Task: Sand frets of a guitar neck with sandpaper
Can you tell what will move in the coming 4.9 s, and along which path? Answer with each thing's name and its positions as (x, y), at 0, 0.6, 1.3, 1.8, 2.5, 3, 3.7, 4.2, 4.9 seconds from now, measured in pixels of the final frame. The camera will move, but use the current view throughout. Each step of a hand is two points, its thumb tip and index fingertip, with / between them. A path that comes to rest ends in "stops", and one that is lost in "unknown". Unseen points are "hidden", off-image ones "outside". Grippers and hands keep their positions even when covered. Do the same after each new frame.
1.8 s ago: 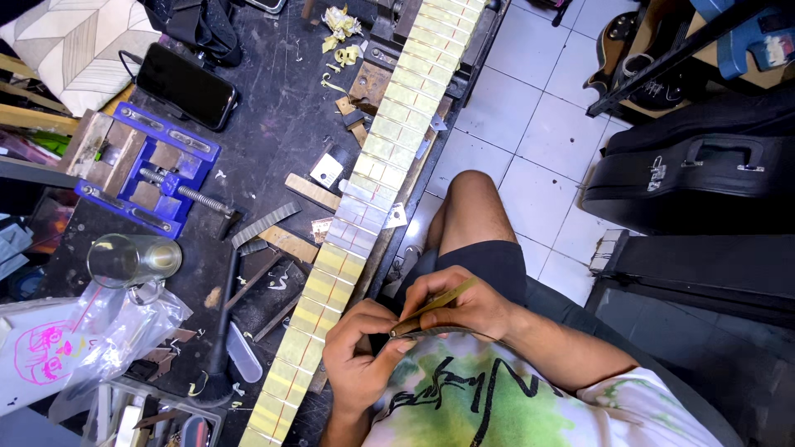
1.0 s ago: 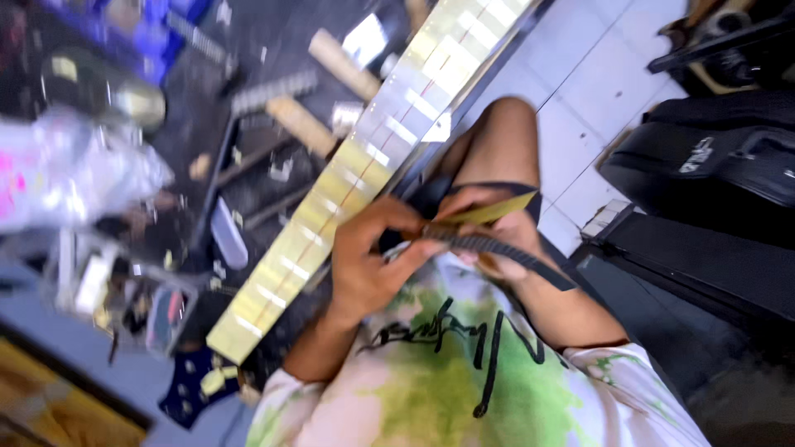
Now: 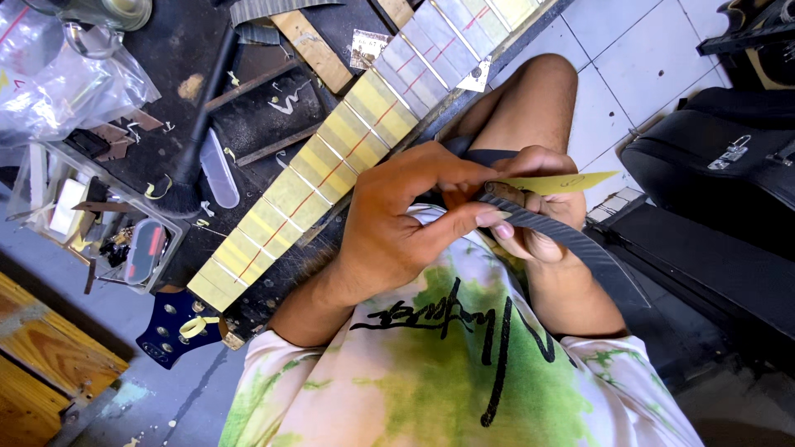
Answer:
sandpaper strip folded over a small fret file: (528, 206) (537, 218) (497, 210) (468, 235) (424, 266) (444, 259) (463, 218) (446, 176) (360, 114)
left hand: (499, 210)/(493, 178) (503, 215)/(491, 188) (461, 215)/(456, 191) (419, 232)/(413, 214) (374, 242)/(398, 233) (391, 238)/(412, 229) (323, 225)/(291, 199) (314, 205)/(282, 162) (314, 209)/(288, 166)
right hand: (516, 208)/(499, 181) (532, 218)/(515, 195) (487, 198)/(478, 220) (431, 244)/(433, 208) (421, 231)/(408, 219) (422, 242)/(409, 202) (408, 195)/(419, 186) (399, 146)/(415, 138) (323, 85)/(342, 73)

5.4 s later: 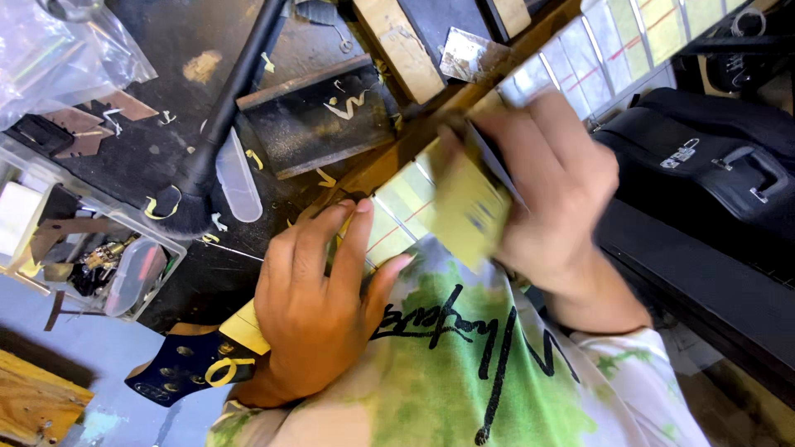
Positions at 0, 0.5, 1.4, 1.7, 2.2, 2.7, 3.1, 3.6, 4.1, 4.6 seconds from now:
sandpaper strip folded over a small fret file: (472, 189) (520, 229) (537, 243) (451, 187) (465, 197) (486, 225) (536, 253) (546, 257) (526, 251) (472, 205)
right hand: (446, 127)/(466, 126) (467, 156)/(469, 177) (506, 196)/(509, 180) (452, 129)/(461, 119) (457, 141)/(471, 124) (461, 172)/(483, 150) (508, 195)/(513, 185) (516, 214)/(512, 194) (502, 186)/(508, 172) (487, 155)/(481, 146)

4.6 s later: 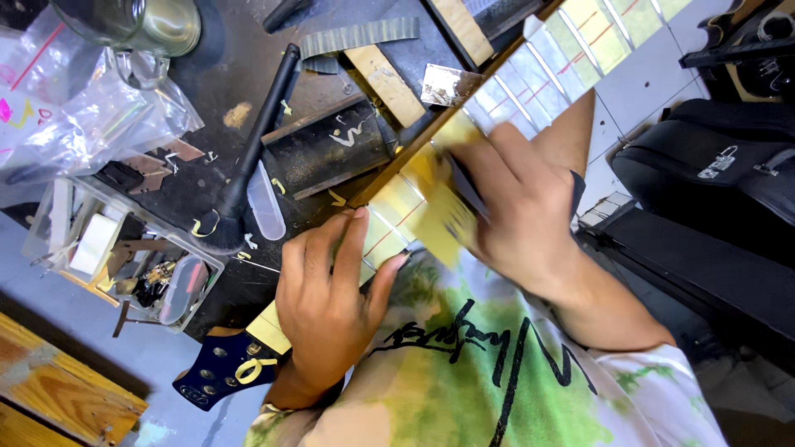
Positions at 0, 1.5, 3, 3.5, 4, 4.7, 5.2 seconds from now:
sandpaper strip folded over a small fret file: (447, 205) (530, 339) (564, 296) (565, 305) (571, 321) (571, 325) (565, 322)
left hand: (401, 256)/(363, 215) (457, 349)/(454, 310) (499, 316)/(501, 276) (507, 324)/(504, 277) (508, 333)/(501, 281) (498, 320)/(494, 272) (498, 323)/(489, 271)
right hand: (454, 160)/(451, 153) (473, 340)/(473, 308) (529, 296)/(530, 266) (511, 308)/(514, 277) (522, 323)/(510, 291) (521, 333)/(518, 299) (515, 335)/(516, 302)

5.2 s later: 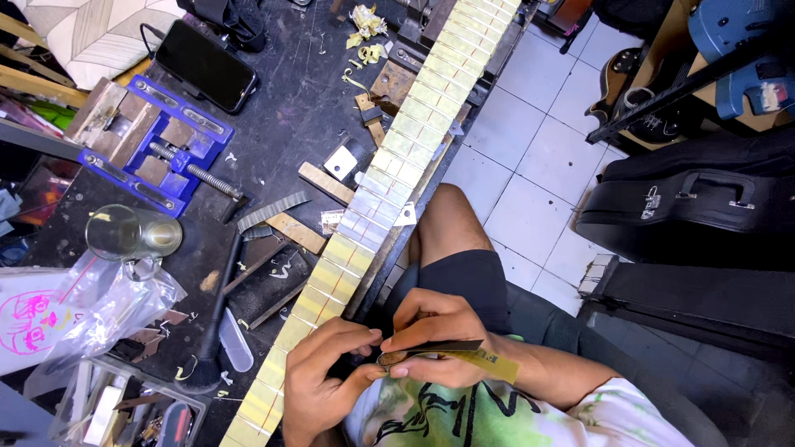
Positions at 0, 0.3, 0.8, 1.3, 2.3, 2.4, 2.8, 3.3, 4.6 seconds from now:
sandpaper strip folded over a small fret file: (437, 353) (437, 351) (429, 348) (412, 342) (386, 335) (385, 336) (381, 347) (385, 340) (389, 343)
left hand: (384, 368)/(379, 333) (383, 369)/(379, 332) (377, 372)/(377, 337) (366, 358)/(373, 345) (355, 352)/(356, 336) (355, 354)/(357, 337) (358, 369)/(359, 350) (356, 360)/(357, 351) (350, 358)/(352, 352)
right hand: (396, 372)/(387, 345) (395, 374)/(384, 348) (389, 374)/(379, 347) (381, 369)/(366, 339) (370, 353)/(360, 328) (374, 354)/(363, 330) (376, 367)/(364, 340) (375, 357)/(358, 333) (373, 369)/(356, 332)

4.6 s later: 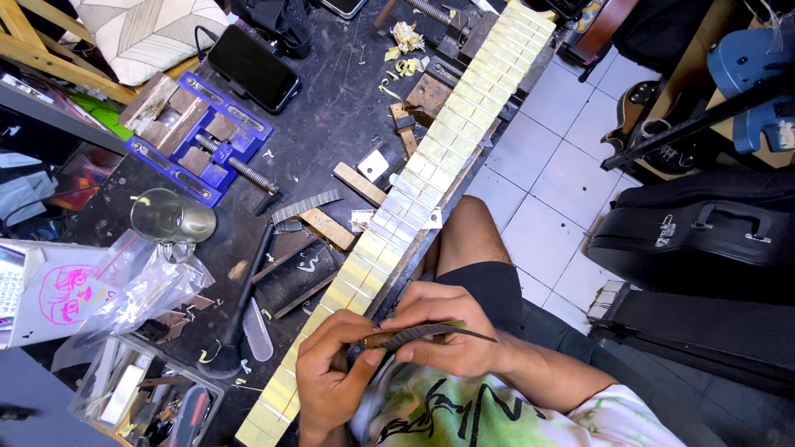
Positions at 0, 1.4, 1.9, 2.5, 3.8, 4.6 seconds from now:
sandpaper strip folded over a small fret file: (416, 334) (431, 331) (416, 320) (411, 327) (402, 328) (366, 398)
left hand: (378, 345)/(378, 341) (378, 325)/(376, 320) (371, 323)/(363, 316) (376, 330)/(370, 325) (354, 340)/(357, 331) (333, 393)/(348, 376)
right hand: (400, 357)/(385, 321) (410, 345)/(401, 321) (391, 328)/(391, 306) (384, 332)/(376, 313) (372, 350)/(368, 326) (346, 384)/(340, 358)

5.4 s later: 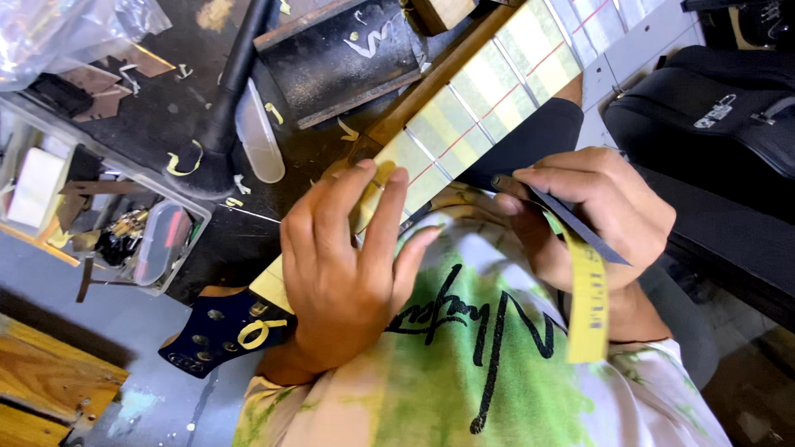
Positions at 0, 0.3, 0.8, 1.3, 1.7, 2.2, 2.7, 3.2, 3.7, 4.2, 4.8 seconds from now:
sandpaper strip folded over a small fret file: (574, 242) (573, 225) (563, 213) (487, 190) (538, 221) (524, 217) (466, 201) (436, 161) (421, 164) (445, 187) (445, 178)
left hand: (437, 231)/(400, 174) (430, 213)/(388, 163) (426, 214)/(385, 168) (422, 223)/(391, 175) (416, 215)/(394, 178) (421, 221)/(393, 181) (416, 233)/(392, 181) (415, 241)/(384, 190) (431, 231)/(387, 188) (409, 239)/(392, 181) (414, 228)/(395, 183)
right hand: (502, 179)/(519, 179) (502, 165)/(534, 157) (516, 160)/(529, 151) (446, 119)/(470, 107) (492, 161)/(515, 149) (475, 167)/(505, 131) (451, 130)/(477, 101) (438, 116)/(459, 74) (437, 137)/(453, 83) (452, 143)/(469, 103) (447, 131)/(461, 101)

